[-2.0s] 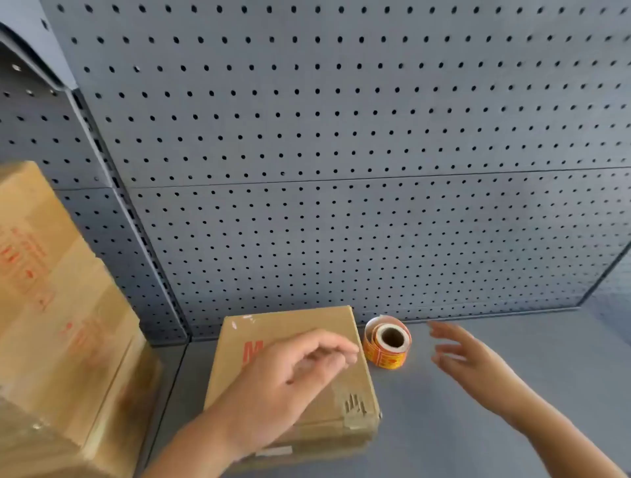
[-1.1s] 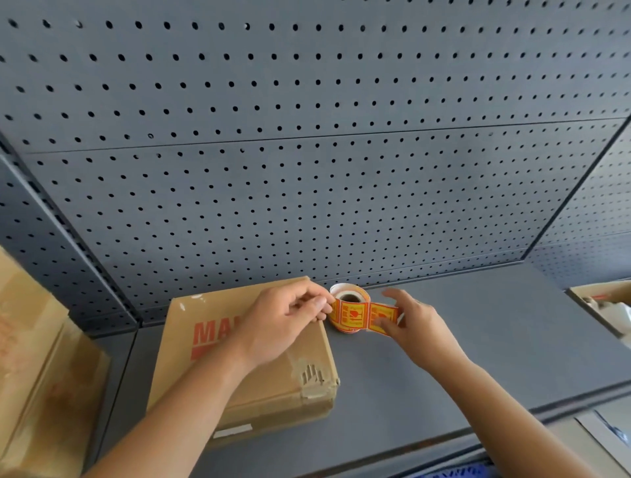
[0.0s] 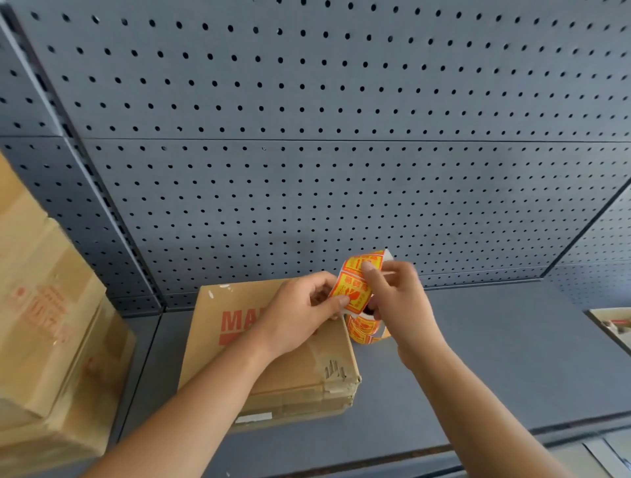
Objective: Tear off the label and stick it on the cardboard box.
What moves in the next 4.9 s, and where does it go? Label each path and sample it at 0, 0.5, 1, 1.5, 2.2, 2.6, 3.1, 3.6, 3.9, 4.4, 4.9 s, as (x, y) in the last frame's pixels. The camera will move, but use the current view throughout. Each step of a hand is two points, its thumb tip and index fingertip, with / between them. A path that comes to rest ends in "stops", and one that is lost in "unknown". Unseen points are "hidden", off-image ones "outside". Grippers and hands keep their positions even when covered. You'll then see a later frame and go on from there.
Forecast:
yellow and red fragile label: (353, 290) (360, 288) (339, 308) (352, 280) (364, 304) (255, 308) (210, 300) (213, 299) (211, 298) (212, 299) (217, 299)
left hand: (346, 296)/(347, 295) (342, 287)/(354, 282) (337, 274)/(344, 300) (337, 275)/(327, 305) (337, 274)/(342, 292) (243, 300)/(248, 302) (196, 296)/(200, 305) (203, 294)/(198, 306) (201, 292)/(194, 302) (204, 292)/(189, 300) (200, 284)/(211, 284)
right hand: (365, 263)/(369, 269) (353, 282)/(351, 275) (349, 290)/(341, 284) (347, 304)/(335, 303) (363, 283)/(362, 264) (266, 300)/(265, 272) (226, 282)/(220, 278) (228, 283)/(220, 286) (226, 284)/(221, 288) (218, 286)/(219, 280) (219, 285)/(240, 292)

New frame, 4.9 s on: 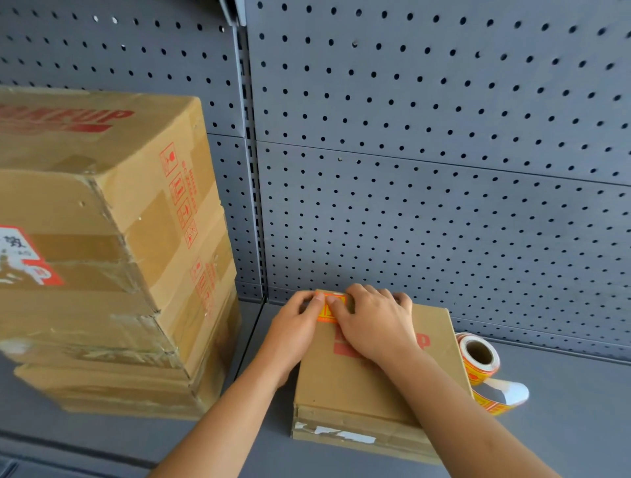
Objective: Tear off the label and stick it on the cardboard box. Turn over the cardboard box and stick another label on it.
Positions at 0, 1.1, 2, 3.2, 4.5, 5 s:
cardboard box with white shipping label: (377, 376) (377, 376) (387, 356) (391, 371) (391, 371) (393, 380)
yellow and red fragile label: (331, 306) (331, 307) (332, 302) (316, 372) hidden hidden
left hand: (318, 289)/(325, 290) (318, 301)/(324, 287) (334, 374)/(327, 327) (329, 458)/(288, 403) unknown
right hand: (335, 293)/(348, 304) (347, 291)/(348, 299) (444, 377)/(461, 328) (485, 326)/(466, 306) (467, 311)/(443, 303) (484, 312)/(447, 307)

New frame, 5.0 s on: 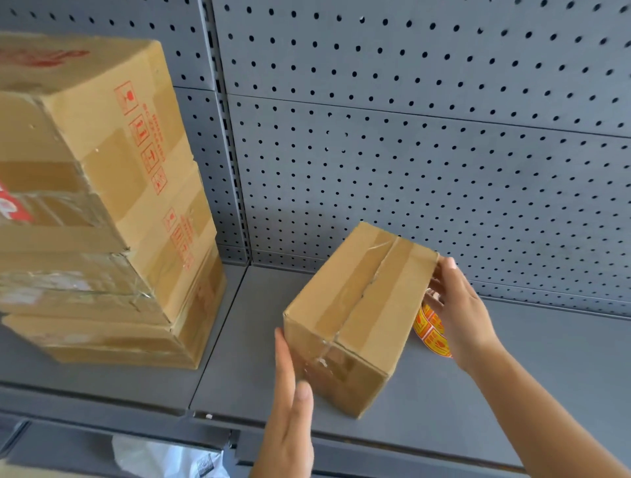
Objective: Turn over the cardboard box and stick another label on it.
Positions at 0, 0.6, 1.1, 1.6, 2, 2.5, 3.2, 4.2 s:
cardboard box with white shipping label: (359, 317) (367, 311) (363, 314) (352, 322) (345, 327) stops
roll of yellow and red labels: (432, 327) (432, 327) (438, 326) (442, 325) (445, 324) (448, 319) (465, 313) (466, 312)
left hand: (305, 390)/(278, 328) (272, 291)/(294, 273) (299, 323)/(285, 272) (301, 277)/(301, 283) (297, 282)/(287, 288) (323, 266)/(318, 242) (460, 313)/(447, 278) (431, 309)/(429, 292)
right hand: (449, 260)/(416, 257) (427, 356)/(442, 311) (423, 324)/(423, 304) (408, 289)/(404, 311) (434, 285)/(430, 309) (467, 353)/(463, 345) (462, 279)/(442, 287) (455, 305)/(454, 310)

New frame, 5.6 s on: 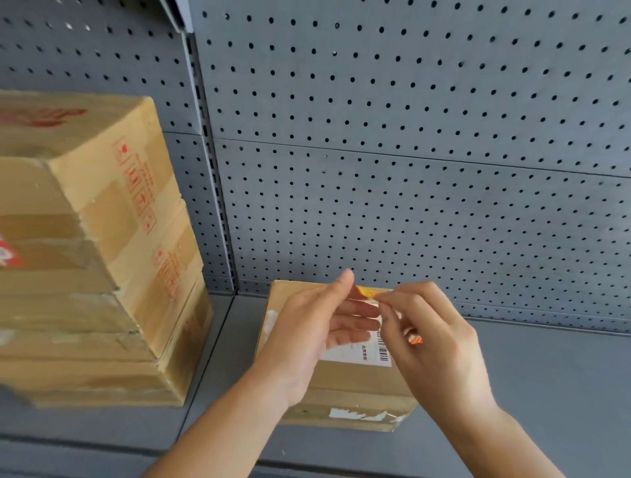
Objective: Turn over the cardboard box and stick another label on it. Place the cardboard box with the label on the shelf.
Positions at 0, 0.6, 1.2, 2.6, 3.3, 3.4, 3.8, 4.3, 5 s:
cardboard box with white shipping label: (337, 357) (337, 357) (337, 357) (337, 357) (337, 357) (337, 357) (334, 348) (333, 348) (492, 335)
yellow and red fragile label: (370, 293) (298, 292) (286, 291) (289, 294) (287, 291) (288, 291) (287, 290) (287, 290) (442, 245)
left hand: (350, 275)/(376, 298) (292, 285)/(300, 287) (286, 285)/(270, 272) (276, 279)/(284, 284) (274, 278)/(285, 281) (273, 278)/(285, 279) (265, 278)/(270, 277) (290, 336)/(289, 313) (430, 340)/(420, 271)
right hand: (388, 304)/(379, 302) (314, 283)/(313, 269) (302, 284)/(294, 284) (302, 279)/(311, 295) (296, 280)/(311, 295) (307, 276)/(313, 293) (361, 277)/(370, 259) (375, 353)/(380, 333) (568, 397)/(596, 343)

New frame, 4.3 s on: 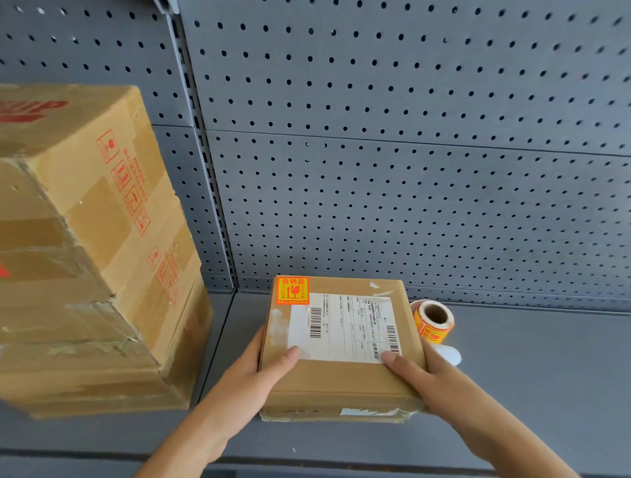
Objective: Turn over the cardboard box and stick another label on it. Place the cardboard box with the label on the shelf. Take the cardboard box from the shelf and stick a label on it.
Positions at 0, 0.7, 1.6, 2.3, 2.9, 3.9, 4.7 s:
cardboard box with white shipping label: (341, 347) (489, 327) outside outside outside (610, 298) (610, 298)
yellow and red fragile label: (292, 290) (449, 241) outside outside outside outside outside
left hand: (298, 337)/(295, 313) (443, 338)/(429, 267) outside outside outside outside/(613, 279) (531, 466)/(457, 421)
right hand: (383, 350)/(387, 329) (584, 391)/(610, 333) outside outside outside outside (623, 334)/(559, 291)

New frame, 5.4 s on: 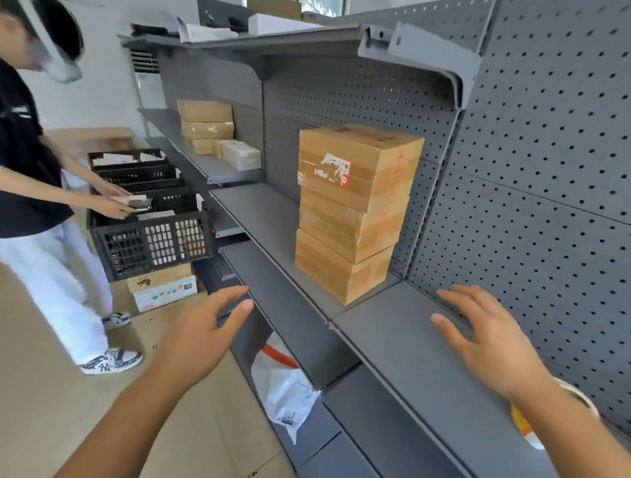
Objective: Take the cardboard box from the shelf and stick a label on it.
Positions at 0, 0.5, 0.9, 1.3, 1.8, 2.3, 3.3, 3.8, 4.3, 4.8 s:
roll of yellow and red labels: (552, 412) (552, 412) (552, 412) (552, 412) (552, 412) (552, 412) (552, 412) (552, 412) (555, 415) (565, 390)
MAKEUP cardboard box with torn sticker: (359, 166) (359, 166) (359, 166) (359, 166) (347, 160) (384, 161) (447, 293) (436, 298) (439, 289) (439, 289)
left hand: (247, 301)/(249, 285) (252, 245)/(254, 242) (268, 195)/(276, 201) (289, 110)/(312, 141) (321, 109)/(330, 134) (354, 103)/(367, 114) (415, 270)/(425, 259) (404, 284)/(410, 273) (407, 270)/(414, 251) (515, 321)/(517, 324)
right hand: (439, 318)/(441, 296) (399, 253)/(406, 240) (407, 201)/(409, 201) (420, 140)/(420, 172) (394, 139)/(383, 155) (466, 150)/(446, 160) (513, 317)/(488, 318) (491, 331)/(476, 327) (531, 433)/(539, 424) (562, 367)/(548, 361)

